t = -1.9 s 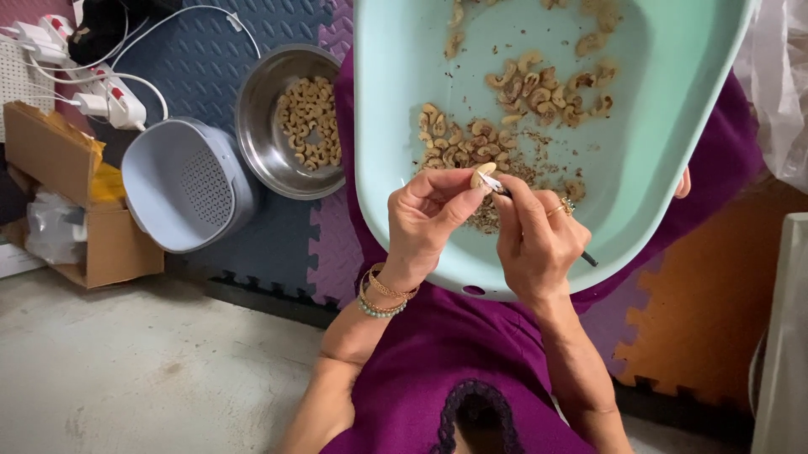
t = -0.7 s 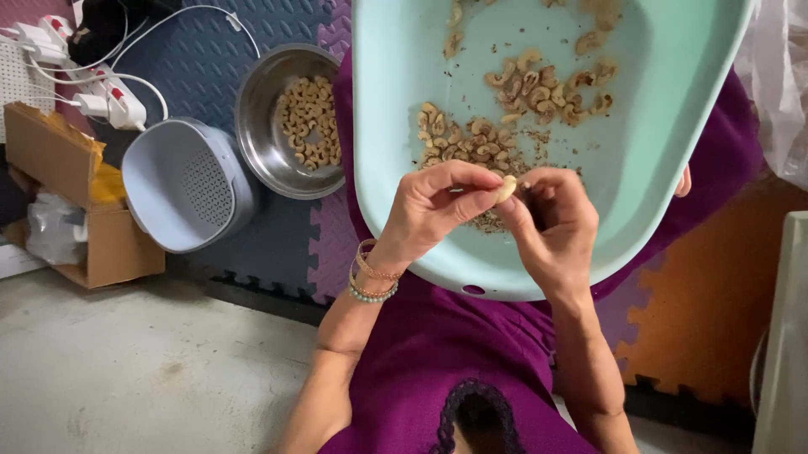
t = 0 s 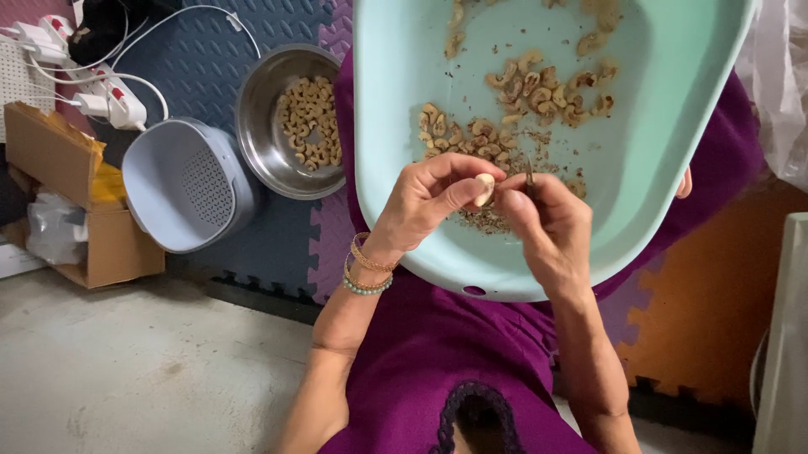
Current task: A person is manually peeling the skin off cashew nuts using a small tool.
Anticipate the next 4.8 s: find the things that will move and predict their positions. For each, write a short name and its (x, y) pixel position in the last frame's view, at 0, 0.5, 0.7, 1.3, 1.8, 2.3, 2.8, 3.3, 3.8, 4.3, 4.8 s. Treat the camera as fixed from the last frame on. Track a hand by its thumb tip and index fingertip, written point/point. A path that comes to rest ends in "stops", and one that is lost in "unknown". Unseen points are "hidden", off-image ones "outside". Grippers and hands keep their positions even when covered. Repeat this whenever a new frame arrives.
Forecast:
small black-handled peeling knife: (530, 184) (492, 193) (491, 194) (488, 200) (488, 201) (485, 203) (487, 208) (489, 209) (488, 207) (489, 204) (498, 194)
pale cashew nut: (485, 188) (479, 175) (473, 178) (472, 187) (472, 191) stops
left hand: (481, 185)/(496, 170) (464, 192)/(475, 158) (467, 203)/(472, 162) (476, 211)/(474, 170) (475, 216)/(475, 175) (468, 216)/(473, 180) (476, 222)/(473, 179) (477, 224)/(476, 184) (472, 221)/(475, 183) (466, 212)/(471, 178) (463, 208)/(474, 178)
right hand: (508, 195)/(497, 192) (500, 199)/(491, 187) (500, 200)/(488, 189) (497, 204)/(486, 192) (496, 203)/(487, 191) (502, 204)/(490, 189) (496, 210)/(485, 196) (495, 212)/(486, 203) (504, 208)/(492, 192) (504, 206)/(493, 186) (518, 197)/(507, 180)

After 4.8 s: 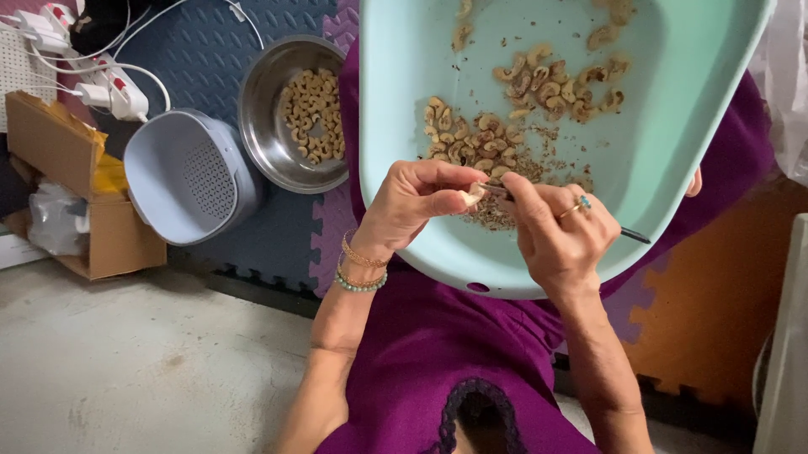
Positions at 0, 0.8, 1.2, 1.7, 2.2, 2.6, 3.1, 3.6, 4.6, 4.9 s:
small black-handled peeling knife: (500, 192) (489, 195) (489, 193) (503, 176) (489, 191) (486, 193) (500, 189) (486, 202) (494, 205) (493, 205)
left hand: (464, 205)/(475, 175) (465, 203)/(465, 161) (462, 198)/(467, 166) (453, 193)/(466, 175) (465, 204)/(465, 165) (464, 204)/(463, 173) (474, 220)/(468, 176) (468, 215)/(468, 181) (479, 224)/(476, 181) (479, 228)/(478, 185)
right hand: (520, 195)/(509, 177) (496, 204)/(490, 184) (501, 196)/(494, 182) (517, 181)/(508, 165) (495, 193)/(488, 181) (498, 196)/(489, 181) (512, 189)/(496, 179) (496, 204)/(487, 191) (504, 208)/(492, 197) (506, 209)/(491, 194)

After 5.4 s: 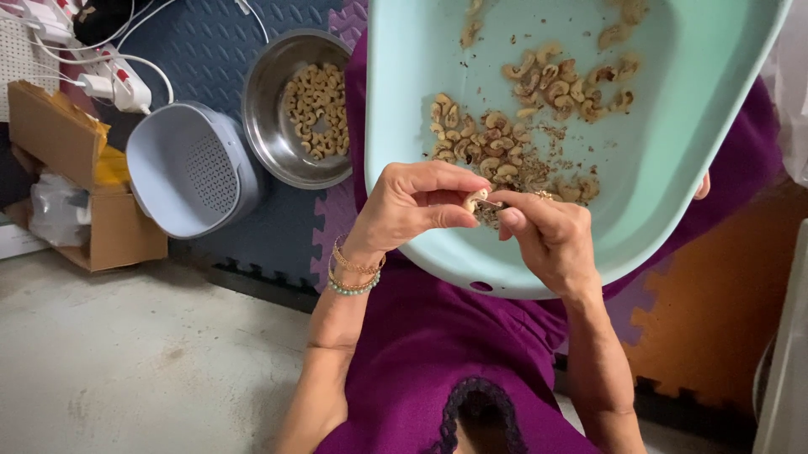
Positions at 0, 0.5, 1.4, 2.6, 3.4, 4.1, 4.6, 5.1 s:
small black-handled peeling knife: (494, 204) (487, 202) (488, 197) (637, 189) (528, 181) (508, 180) stops
cashew nut with brown skin patches: hidden hidden hidden hidden (514, 173) (494, 161) stops
left hand: (478, 223)/(482, 183) (475, 221)/(481, 180) (475, 213)/(476, 169) (514, 104)/(522, 101) (505, 188)/(523, 154) (491, 181)/(502, 145) (490, 181)/(496, 145) (487, 184)/(495, 151)
right hand: (509, 205)/(490, 200) (499, 205)/(479, 202) (503, 203)/(495, 188) (659, 174)/(631, 166) (531, 184)/(515, 177) (518, 188)/(507, 172) stops

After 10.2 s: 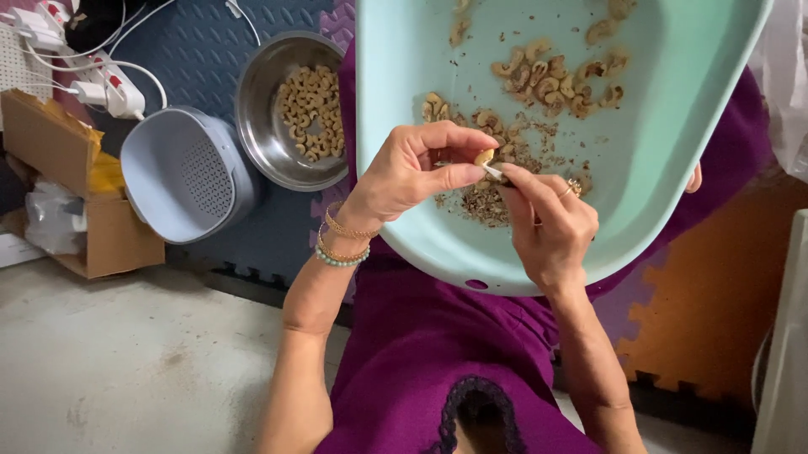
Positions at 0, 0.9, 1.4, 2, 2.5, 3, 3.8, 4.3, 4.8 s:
small black-handled peeling knife: (497, 175) (497, 175) (506, 176) (504, 176) (499, 178) (500, 177) (495, 178) (520, 179) (526, 180)
cashew nut with brown skin patches: (485, 158) (483, 161) (483, 167) (484, 167) (481, 169) (486, 164) (480, 167) (493, 184) (491, 187)
left hand: (482, 177)/(491, 145) (482, 183)/(482, 151) (481, 184)/(483, 154) (481, 185)/(485, 156) (471, 186)/(479, 160) (474, 178)/(487, 149) (477, 187)/(479, 160) (479, 194)/(490, 173) (485, 199)/(497, 173)
right hand: (515, 181)/(508, 164) (506, 179)/(502, 165) (518, 177)/(505, 176) (513, 179)/(500, 176) (511, 181)/(499, 179) (510, 180)/(499, 174) (507, 182)/(503, 167) (495, 186)/(501, 170) (498, 184)/(503, 181)

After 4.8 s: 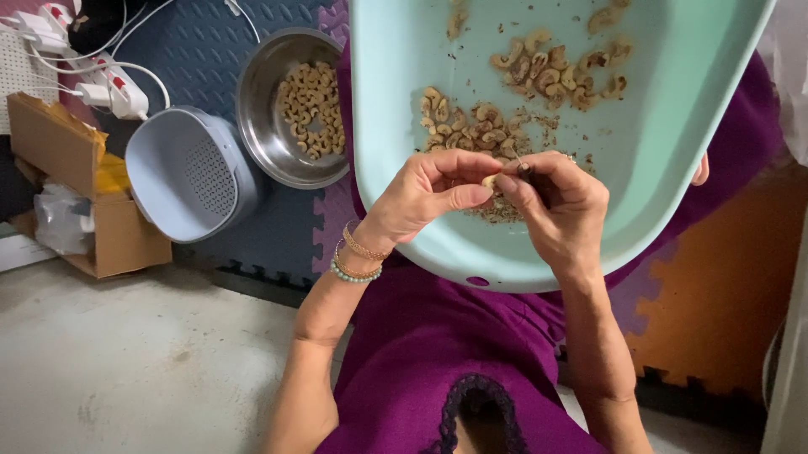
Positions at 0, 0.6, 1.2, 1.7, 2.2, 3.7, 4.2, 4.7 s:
small black-handled peeling knife: (526, 173) (537, 169) (487, 176) (485, 177) (484, 177) (483, 167) (484, 168) (505, 148)
cashew nut with brown skin patches: (491, 182) (490, 169) (471, 158) (467, 162) (467, 165) (473, 157) (474, 158) (471, 166)
left hand: (485, 194)/(497, 167) (481, 188)/(495, 156) (466, 174)/(478, 139) (464, 178)/(474, 146) (465, 180)/(473, 146) (470, 175)/(475, 141) (470, 175)/(475, 143) (466, 178)/(477, 150)
right hand: (498, 178)/(502, 174) (512, 171)/(509, 162) (498, 183)/(487, 169) (496, 182)/(484, 169) (496, 182)/(487, 171) (499, 173)/(492, 157) (496, 172)/(494, 157) (515, 154)/(515, 138)

